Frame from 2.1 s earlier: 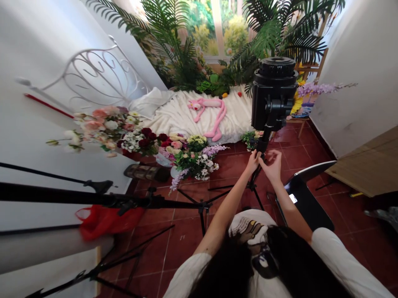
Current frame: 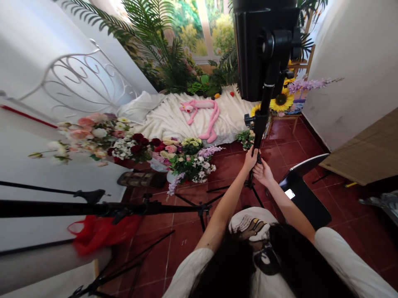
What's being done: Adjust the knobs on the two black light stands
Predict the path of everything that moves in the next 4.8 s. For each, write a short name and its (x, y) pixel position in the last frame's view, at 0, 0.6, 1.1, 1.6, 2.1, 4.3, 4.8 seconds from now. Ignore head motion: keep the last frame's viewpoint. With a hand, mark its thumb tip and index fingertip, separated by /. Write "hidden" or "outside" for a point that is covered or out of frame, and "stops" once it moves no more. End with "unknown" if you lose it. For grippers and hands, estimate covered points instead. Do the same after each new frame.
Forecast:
black light stand with boxy LED light: (260, 128) (261, 128) (260, 128) (260, 127) (249, 161) stops
black light stand with round reflector lamp: (127, 209) (127, 209) (127, 209) (127, 209) (127, 209) (101, 216) (92, 217)
left hand: (257, 147)/(259, 151) (257, 148)/(259, 151) (257, 148)/(259, 151) (257, 146)/(259, 151) (232, 171)/(235, 173) (139, 206)/(150, 195) (140, 207)/(149, 195)
right hand: (261, 155)/(262, 167) (258, 163)/(263, 166) (257, 161)/(262, 164) (254, 157)/(265, 169) (251, 176)/(256, 183) (146, 200)/(145, 194) (91, 225)/(111, 211)

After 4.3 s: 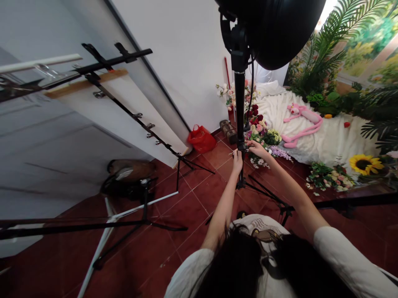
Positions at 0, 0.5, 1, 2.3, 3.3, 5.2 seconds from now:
black light stand with round reflector lamp: (241, 141) (241, 138) (239, 126) (240, 130) (240, 129) (237, 128)
right hand: (245, 150)/(247, 146) (228, 139)/(234, 140) (227, 124)/(232, 124) (246, 154)/(244, 150) (249, 149)/(244, 148) (307, 203)/(306, 201)

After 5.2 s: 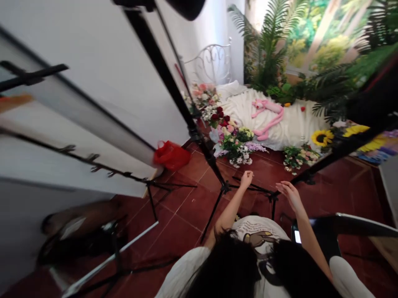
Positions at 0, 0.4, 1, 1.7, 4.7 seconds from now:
black light stand with boxy LED light: (323, 163) (323, 163) (333, 153) (333, 154) (319, 164)
right hand: (281, 184)/(281, 183) (303, 192)/(301, 192) (310, 180)/(306, 183) (304, 183)/(309, 185) (309, 165)/(321, 161)

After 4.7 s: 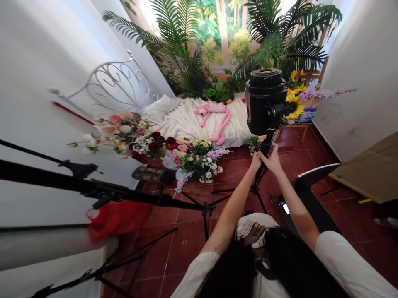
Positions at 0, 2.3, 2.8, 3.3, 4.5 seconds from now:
left hand: (263, 149)/(264, 152) (259, 156)/(259, 160) (175, 198)/(181, 205) (138, 195)/(153, 189) (142, 196)/(159, 191)
right hand: (258, 152)/(266, 143) (263, 162)/(271, 169) (259, 180)/(263, 186) (219, 183)/(227, 186) (164, 186)/(163, 187)

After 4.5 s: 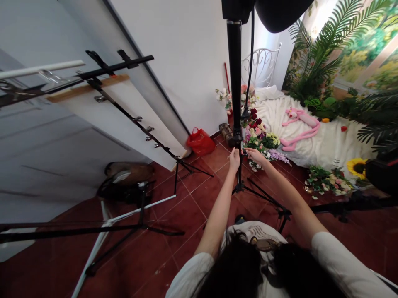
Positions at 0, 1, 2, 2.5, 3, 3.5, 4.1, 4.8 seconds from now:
black light stand with round reflector lamp: (238, 135) (237, 134) (238, 141) stops
right hand: (244, 151)/(243, 151) (238, 137)/(240, 127) (227, 145)/(234, 143) (236, 156)/(239, 148) (246, 158)/(243, 151) (246, 155)/(240, 149) (246, 155)/(238, 148) unknown

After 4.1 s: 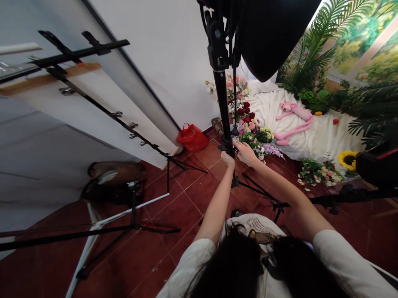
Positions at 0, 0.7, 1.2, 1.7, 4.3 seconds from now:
black light stand with boxy LED light: (336, 199) (336, 199) (336, 199) (336, 199) (361, 196)

